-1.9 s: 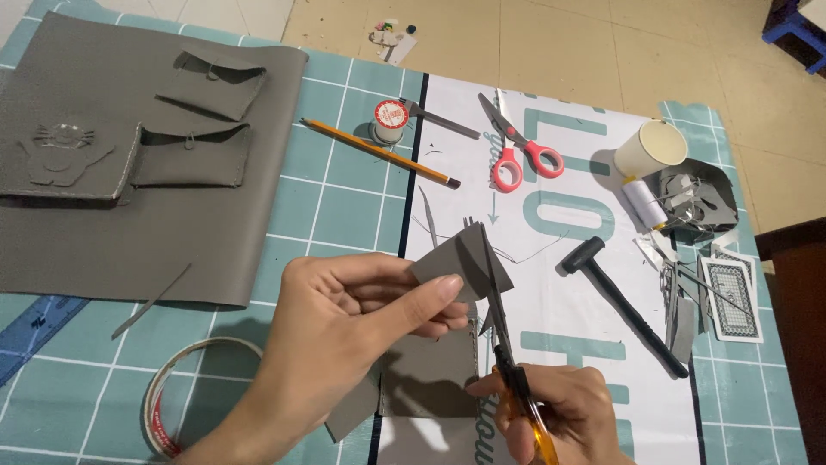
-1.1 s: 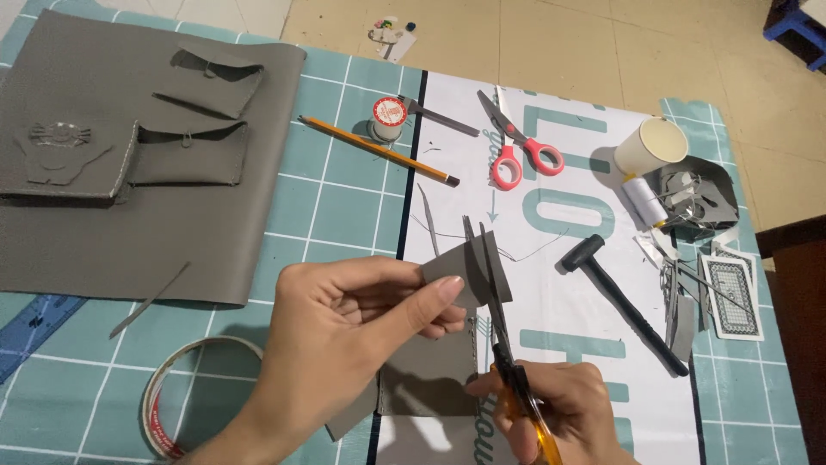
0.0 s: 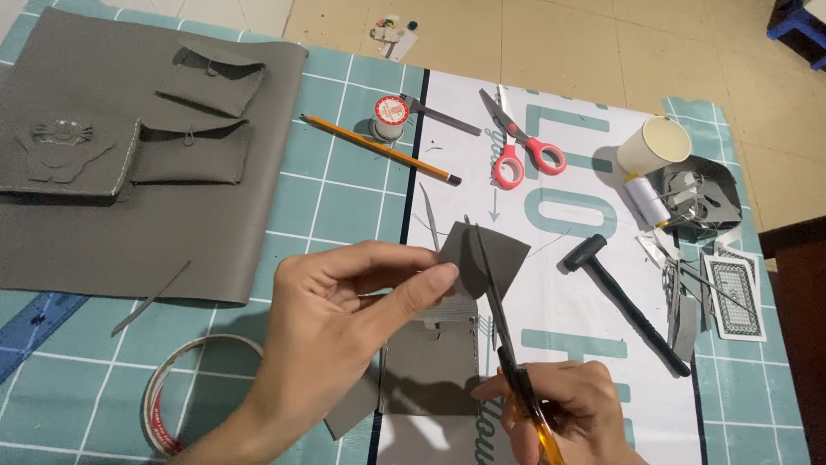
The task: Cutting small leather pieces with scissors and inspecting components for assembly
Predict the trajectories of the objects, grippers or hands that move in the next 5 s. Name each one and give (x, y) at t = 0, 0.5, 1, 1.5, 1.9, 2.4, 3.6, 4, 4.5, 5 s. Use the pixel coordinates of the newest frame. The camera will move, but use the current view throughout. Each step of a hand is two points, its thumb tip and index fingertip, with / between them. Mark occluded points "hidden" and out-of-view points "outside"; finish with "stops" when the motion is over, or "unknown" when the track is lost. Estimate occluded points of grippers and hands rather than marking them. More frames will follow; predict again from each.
orange-handled scissors: (507, 354) (502, 353) (501, 356) (500, 355) (500, 356) (504, 355) (568, 294) (601, 360) (567, 363) (566, 274)
gray leather piece with round cutout: (483, 261) (486, 271) (485, 272) (486, 271) (486, 269) (488, 281) (455, 238) (465, 244) (451, 225) (473, 259)
left hand: (447, 278)/(445, 270) (454, 288)/(452, 278) (448, 286)/(446, 273) (446, 283)/(446, 271) (446, 283)/(447, 271) (452, 295)/(451, 286) (434, 266)/(431, 267) (441, 271)/(439, 269) (428, 261)/(436, 255) (449, 283)/(435, 270)
right hand: (516, 433)/(480, 396) (517, 424)/(474, 399) (523, 435)/(479, 402) (519, 437)/(482, 408) (517, 434)/(484, 409) (525, 426)/(479, 408) (541, 341)/(518, 306) (646, 400)/(544, 419) (654, 413)/(539, 433) (577, 322)/(588, 308)

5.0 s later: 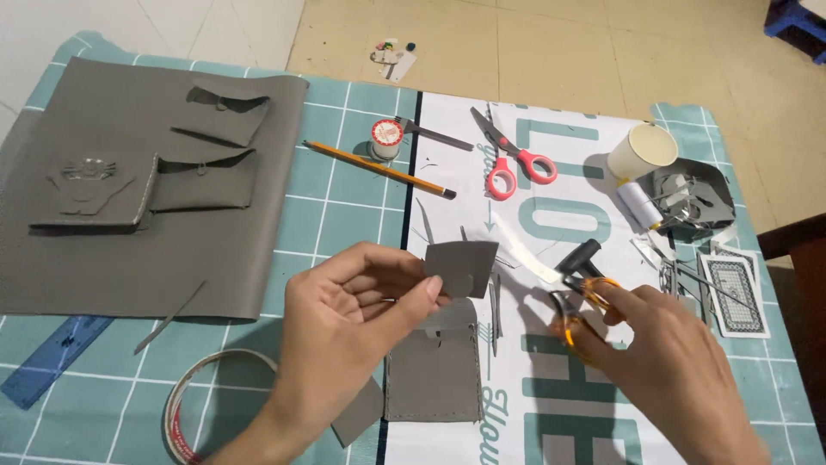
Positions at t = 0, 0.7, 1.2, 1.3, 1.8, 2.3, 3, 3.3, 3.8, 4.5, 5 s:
gray leather piece with round cutout: (461, 267) (502, 327) (508, 338) (509, 337) (510, 339) (514, 344) (510, 337) (508, 335) (504, 335) (493, 320) (485, 314)
left hand: (439, 290)/(427, 280) (476, 352)/(471, 294) (494, 355)/(493, 317) (495, 353)/(494, 318) (493, 347)/(490, 327) (493, 355)/(499, 343) (489, 359)/(487, 344) (486, 350)/(490, 340) (493, 355)/(489, 344) (480, 349)/(488, 338) (469, 345)/(470, 297)
right hand: (573, 326)/(584, 312) (497, 364)/(507, 304) (515, 355)/(503, 317) (519, 353)/(504, 317) (516, 351)/(506, 319) (516, 355)/(513, 334) (503, 347)/(502, 343) (502, 345)/(502, 338) (501, 348)/(499, 336) (494, 344)/(500, 336) (496, 329)/(498, 324)

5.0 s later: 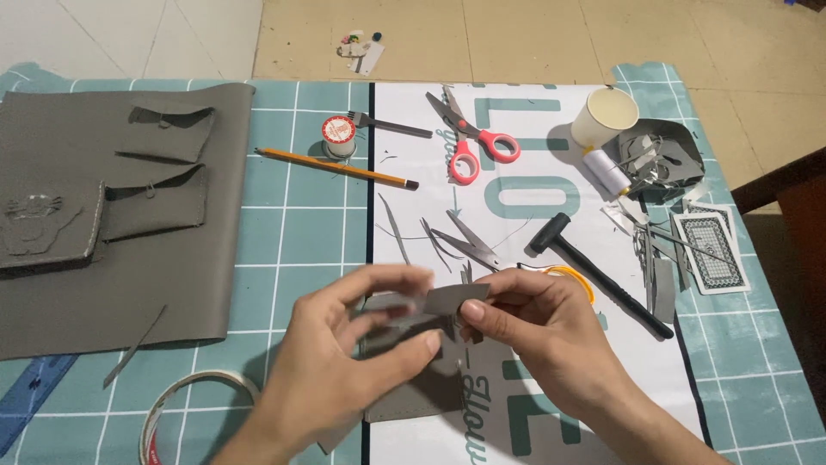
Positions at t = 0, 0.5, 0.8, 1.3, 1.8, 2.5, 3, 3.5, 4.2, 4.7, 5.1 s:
orange-handled scissors: (497, 262) (497, 262) (497, 262) (507, 266) (502, 261) (479, 339) (439, 333) (440, 309) (447, 300) (449, 303) (454, 319)
gray leather piece with round cutout: (454, 300) (443, 307) (438, 299) (434, 284) (451, 329) (390, 248) (362, 234) (426, 268) (432, 272) (434, 273) (424, 269)
left hand: (434, 334)/(432, 285) (439, 318)/(442, 315) (431, 309)/(426, 301) (421, 298)/(419, 286) (409, 347)/(430, 333) (371, 266)/(371, 259) (351, 257)/(355, 243) (409, 300)/(405, 287) (416, 302)/(418, 289) (414, 303)/(423, 287) (411, 300)/(412, 283)
right hand: (467, 313)/(469, 308) (474, 305)/(460, 296) (462, 318)/(457, 310) (531, 287)/(533, 268) (548, 328)/(564, 301) (534, 389)/(474, 359) (452, 409)/(509, 386) (445, 390)/(487, 341) (445, 369)/(494, 312) (451, 366)/(498, 328) (470, 395)/(505, 364)

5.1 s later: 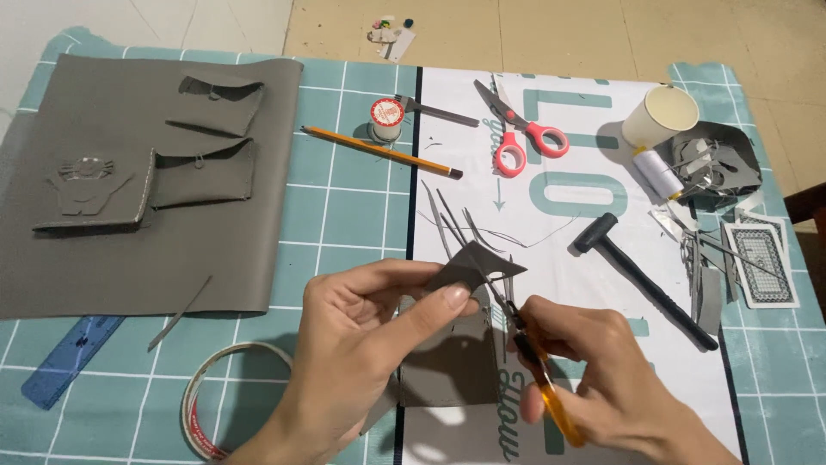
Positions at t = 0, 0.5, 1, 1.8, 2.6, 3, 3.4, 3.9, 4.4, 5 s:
orange-handled scissors: (515, 320) (519, 325) (695, 207) (720, 275) (679, 247) (664, 246) (660, 232) (667, 222) (700, 188) (780, 166)
gray leather piece with round cutout: (475, 266) (458, 261) (483, 285) (512, 316) (505, 319) (501, 311) (505, 282) (503, 284) (559, 284) (557, 287)
plain gray leather rectangle: (379, 406) (379, 406) (379, 406) (379, 406) (379, 406) (379, 406) (379, 406) (379, 406) (379, 406) (383, 383)
left hand: (461, 296)/(460, 279) (451, 285)/(448, 263) (490, 323)/(490, 310) (514, 349)/(516, 325) (507, 338)/(495, 330) (512, 354)/(496, 323) (490, 315)/(490, 291) (484, 298)/(485, 307) (398, 299)/(378, 287) (366, 348)/(348, 336)
right hand: (516, 398)/(543, 368) (537, 394)/(542, 373) (635, 290)/(612, 312) (544, 344)/(591, 329) (531, 334)/(574, 324) (523, 323)/(562, 312) (525, 304)/(563, 296) (538, 288)/(569, 282) (596, 277)/(618, 259) (687, 201)/(660, 219)

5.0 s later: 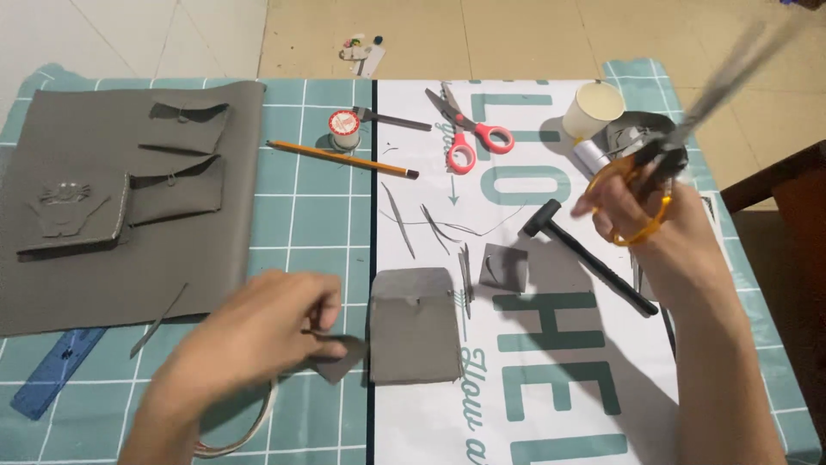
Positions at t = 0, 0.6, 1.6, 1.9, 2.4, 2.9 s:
orange-handled scissors: (671, 142) (501, 233) (479, 226) stops
plain gray leather rectangle: (337, 355) (416, 223) (451, 248) (456, 256) (452, 268) (453, 266)
left hand: (334, 337)/(314, 325) (397, 228)/(395, 212) (456, 278)/(458, 257) (454, 279)/(464, 267) (446, 264)/(435, 315) (454, 280)/(452, 287)
right hand: (603, 179)/(586, 198) (517, 264)/(522, 232) (467, 274)/(470, 269) (469, 275)/(473, 252) (465, 282)/(468, 268) (470, 278)/(472, 260)

